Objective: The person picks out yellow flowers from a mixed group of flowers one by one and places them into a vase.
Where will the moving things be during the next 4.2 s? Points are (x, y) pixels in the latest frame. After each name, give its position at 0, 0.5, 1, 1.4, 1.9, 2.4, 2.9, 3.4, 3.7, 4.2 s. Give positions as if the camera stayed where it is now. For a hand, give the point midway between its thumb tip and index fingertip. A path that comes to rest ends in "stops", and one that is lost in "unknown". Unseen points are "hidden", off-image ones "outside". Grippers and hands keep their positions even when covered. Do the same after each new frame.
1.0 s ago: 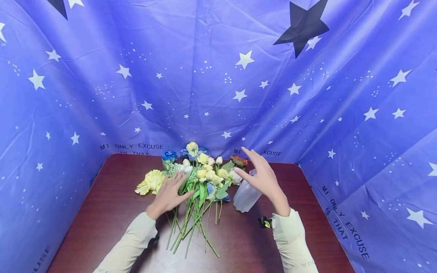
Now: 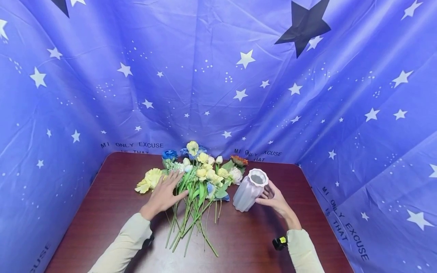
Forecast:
left hand: (191, 182) (189, 181) (192, 180) (196, 188) (196, 197) (196, 197) (196, 196) stops
right hand: (264, 189) (260, 193) (260, 193) (260, 193) (258, 195) stops

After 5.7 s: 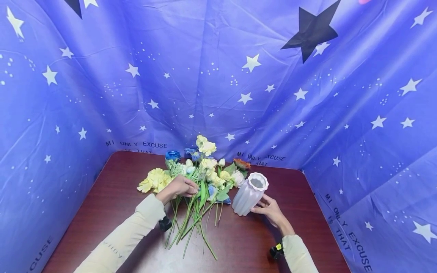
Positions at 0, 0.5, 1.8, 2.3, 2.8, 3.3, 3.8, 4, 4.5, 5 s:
yellow flower stem with three blooms: (203, 169) (209, 164) (214, 121) (228, 111) (238, 112) (242, 106) (256, 117) (261, 120) (269, 133) (272, 144)
left hand: (203, 191) (208, 185) (222, 142) (238, 134) (249, 134) (254, 130) (263, 142) (266, 143) (271, 156) (272, 166)

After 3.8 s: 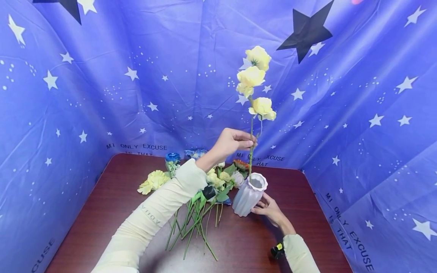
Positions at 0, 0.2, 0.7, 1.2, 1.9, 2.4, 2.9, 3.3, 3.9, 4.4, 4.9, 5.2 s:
yellow flower stem with three blooms: (253, 118) (258, 120) (266, 132) (270, 144) (271, 150) (266, 151) (264, 152) (263, 154) (259, 155) (261, 156) stops
left hand: (260, 141) (264, 143) (269, 156) (270, 166) (269, 173) (265, 174) (264, 175) (263, 174) stops

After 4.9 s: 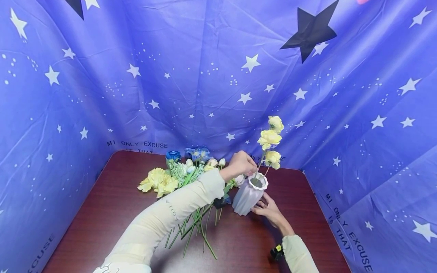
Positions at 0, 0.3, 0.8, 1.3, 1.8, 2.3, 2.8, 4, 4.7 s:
left hand: (263, 171) (262, 171) (255, 171) (241, 178) (229, 183) (214, 186) (211, 196) (211, 197) (211, 192)

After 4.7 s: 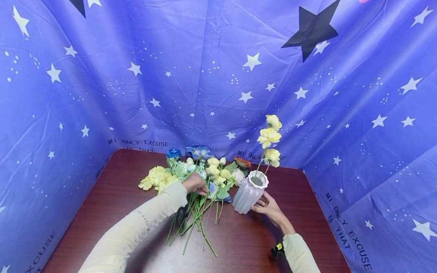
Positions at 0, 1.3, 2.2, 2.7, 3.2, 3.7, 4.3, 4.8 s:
yellow flower stem with two blooms: (210, 177) (213, 171) (218, 164) (226, 158) (232, 154) (238, 143) (245, 134) (247, 132)
left hand: (212, 191) (216, 183) (220, 174) (230, 169) (236, 163) (243, 152) (250, 144) (253, 141)

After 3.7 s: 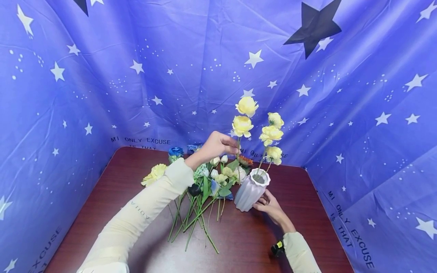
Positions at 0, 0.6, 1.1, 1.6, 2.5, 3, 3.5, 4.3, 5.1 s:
yellow flower stem with two blooms: (240, 141) (247, 132) (249, 130) (253, 138) (261, 150) (257, 157) (253, 155) (256, 160) (256, 159)
left hand: (245, 150) (252, 142) (255, 139) (259, 146) (264, 157) (261, 163) (260, 164) (260, 167) (258, 164)

